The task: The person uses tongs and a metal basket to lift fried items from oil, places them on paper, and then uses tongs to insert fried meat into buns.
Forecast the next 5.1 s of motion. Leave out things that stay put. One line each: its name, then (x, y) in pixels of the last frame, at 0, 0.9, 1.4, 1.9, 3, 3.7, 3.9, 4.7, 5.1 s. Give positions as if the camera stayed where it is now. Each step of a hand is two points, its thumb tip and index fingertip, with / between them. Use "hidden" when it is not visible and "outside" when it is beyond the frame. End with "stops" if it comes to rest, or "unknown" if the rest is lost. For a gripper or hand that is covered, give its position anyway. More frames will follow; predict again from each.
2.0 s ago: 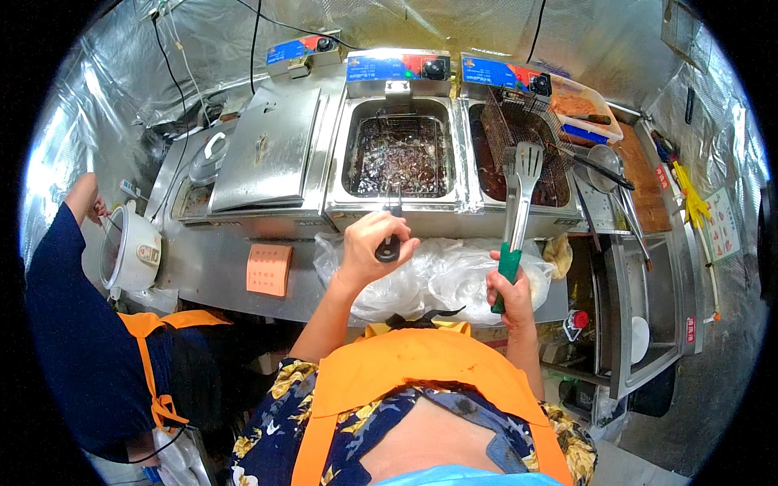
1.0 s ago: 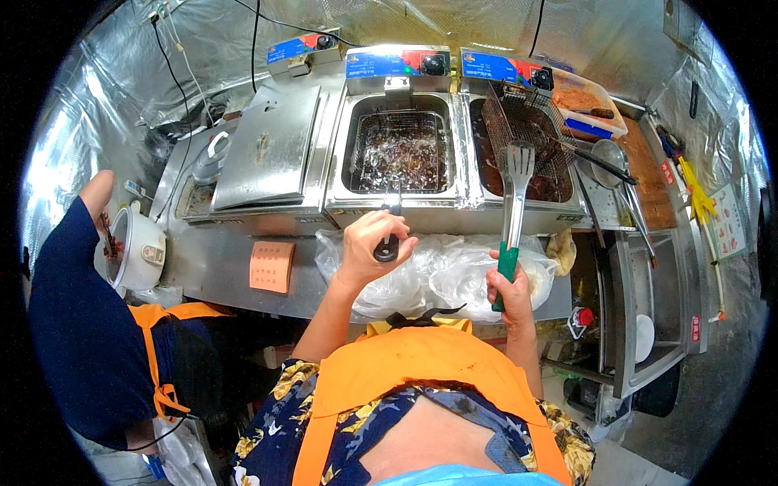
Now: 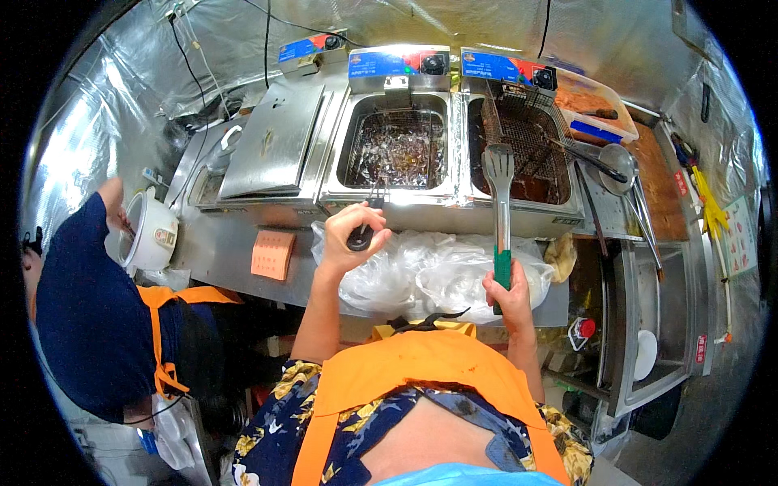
wire fry basket with black handle: (394, 152) (377, 152) (366, 150) (372, 148) (380, 135) (369, 92) (363, 93) (354, 94) (357, 88)
metal tongs with green handle: (502, 221) (463, 215) (464, 228) (463, 215) (494, 198) (441, 174) (441, 167) (422, 171) (444, 143)
round golden fried bun: hidden hidden hidden hidden (400, 154) (402, 156) (398, 151) (384, 175) (384, 175)
left hand: (387, 232)/(377, 228) (388, 228)/(377, 223) (393, 231)/(382, 206) (360, 203)/(389, 206) (363, 227)/(384, 219) (340, 191)/(368, 179) (335, 193)/(362, 179) (321, 187)/(351, 172) (325, 180)/(355, 167)
right hand: (485, 279)/(496, 262) (458, 270)/(464, 256) (454, 287)/(465, 271) (458, 272)/(467, 257) (493, 259)/(515, 237) (474, 195)/(468, 171) (470, 193)/(474, 179) (454, 197)/(453, 168) (473, 168)/(469, 149)

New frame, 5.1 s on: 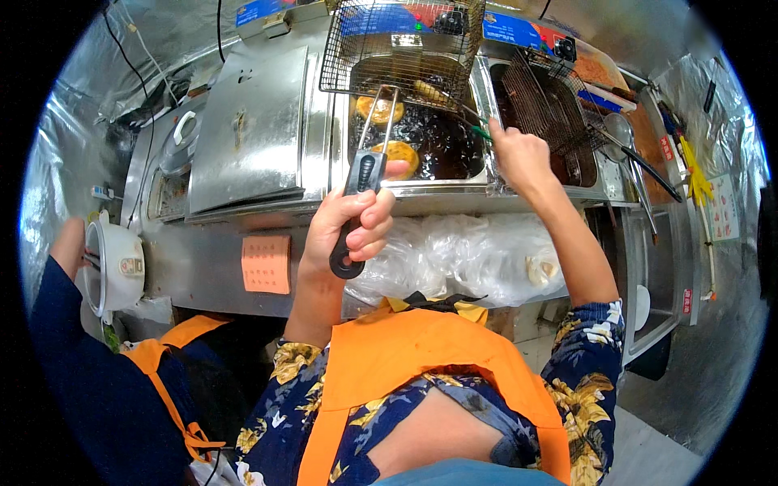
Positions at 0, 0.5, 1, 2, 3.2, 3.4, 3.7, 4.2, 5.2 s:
wire fry basket with black handle: (400, 55) (394, 58) (394, 60) (389, 59) (397, 71) (405, 85) (406, 102) (411, 121) (411, 120)
metal tongs with green handle: (467, 117) (483, 144) (489, 134) (439, 118) (478, 111) (506, 134) (516, 160) (535, 173) (443, 164)
round golden fried bun: (430, 92) (425, 125) (429, 135) (429, 135) (426, 112) (443, 125) (443, 125) (443, 125) hidden
round golden fried bun: (379, 108) (379, 108) (379, 108) (385, 94) (383, 130) (383, 130) (383, 130) (383, 130) hidden
left hand: (365, 191)/(400, 166) (360, 190)/(397, 164) (361, 190)/(398, 163) (352, 191)/(391, 162) (353, 203)/(393, 178) (352, 211)/(397, 189) (352, 210)/(398, 195) (383, 205)/(414, 200) (398, 198)/(420, 194)
right hand: (502, 147)/(497, 125) (522, 173)/(516, 161) (529, 168)/(526, 145) (473, 146)/(471, 129) (509, 132)/(523, 133) (537, 168)/(542, 146) (554, 197)/(550, 153) (575, 220)/(573, 171) (460, 178)/(468, 159)

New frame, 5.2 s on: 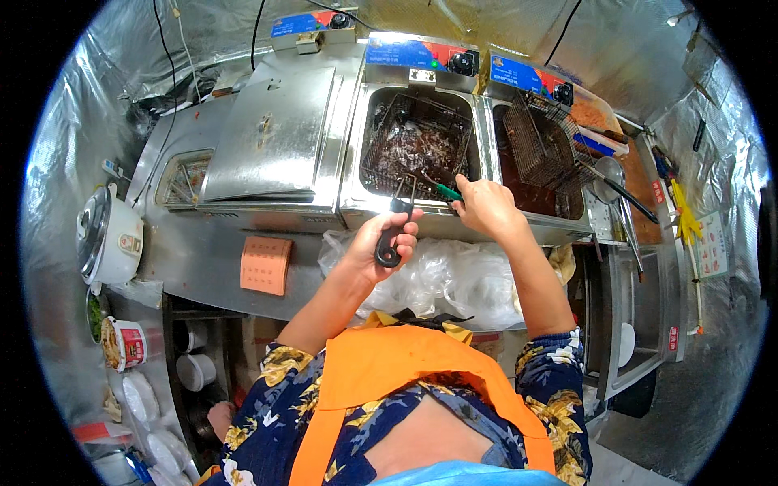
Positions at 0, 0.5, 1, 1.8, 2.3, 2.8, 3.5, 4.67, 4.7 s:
left hand: (401, 213)/(420, 213) (375, 269)/(376, 263) (352, 286)/(335, 296) (350, 279)/(350, 284) (352, 279)/(358, 283) (343, 283)/(341, 297) (349, 308)/(329, 301) (352, 302)/(335, 297) (352, 302)/(335, 297)

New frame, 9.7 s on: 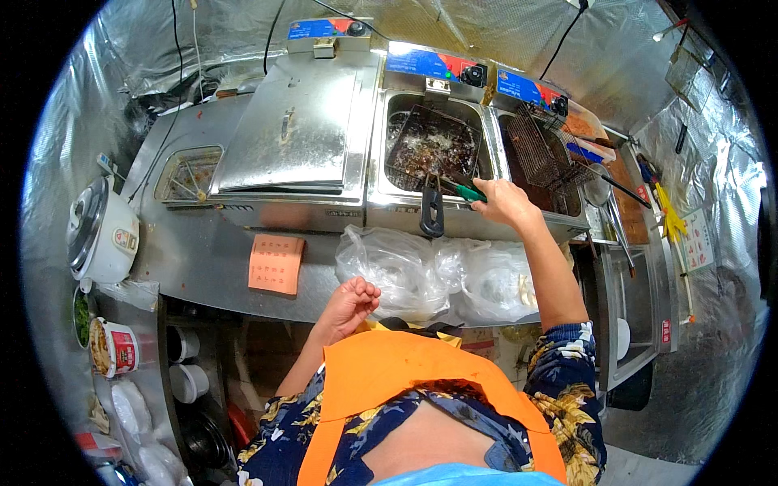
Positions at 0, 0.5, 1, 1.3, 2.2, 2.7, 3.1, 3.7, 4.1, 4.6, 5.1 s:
metal tongs with green handle: (458, 187) (458, 186) (456, 187) (476, 187) (486, 203) (486, 208) (479, 208) (489, 178) (478, 176) (497, 185) (497, 198)
left hand: (372, 296)/(358, 293) (373, 296)/(362, 291) (418, 193)/(444, 207) (432, 220)/(439, 221) (426, 233)/(436, 234) (426, 223)/(439, 223) (421, 227)/(435, 230) stops
right hand: (477, 205)/(481, 190) (475, 204)/(481, 191) (473, 203)/(480, 192) (500, 208)/(505, 192) (507, 236)/(517, 220) (502, 242)/(514, 228) (497, 245)/(510, 229) (504, 226)/(521, 197) (493, 226)/(509, 196) (506, 230)/(498, 229) (508, 237)/(503, 247)

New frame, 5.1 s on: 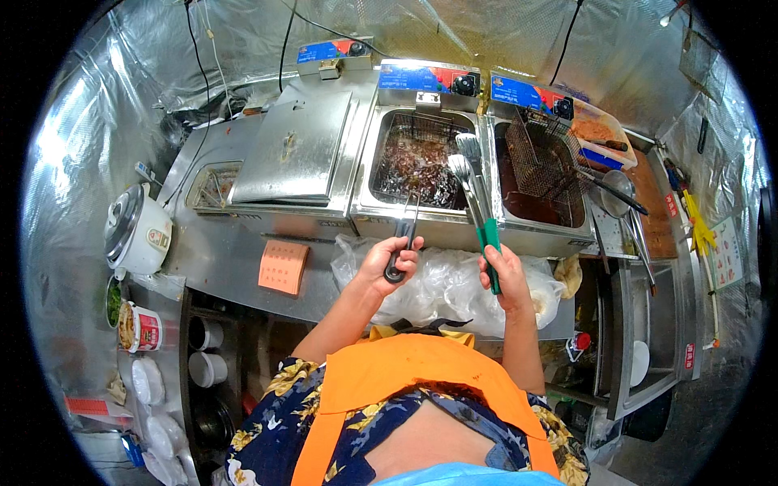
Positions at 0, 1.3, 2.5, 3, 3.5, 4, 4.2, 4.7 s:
wire fry basket with black handle: (422, 162) (423, 162) (421, 161) (421, 161) (422, 161) (423, 155) (424, 152) (426, 107)
metal tongs with green handle: (478, 207) (474, 207) (473, 211) (474, 211) (474, 211) (491, 211) (506, 210) (510, 226)
left hand: (404, 237)/(417, 239) (404, 238)/(415, 241) (403, 237)/(414, 240) (403, 237)/(415, 240) (404, 237)/(417, 233) (404, 241)/(416, 236) (404, 242)/(416, 235) (407, 226)/(412, 212)

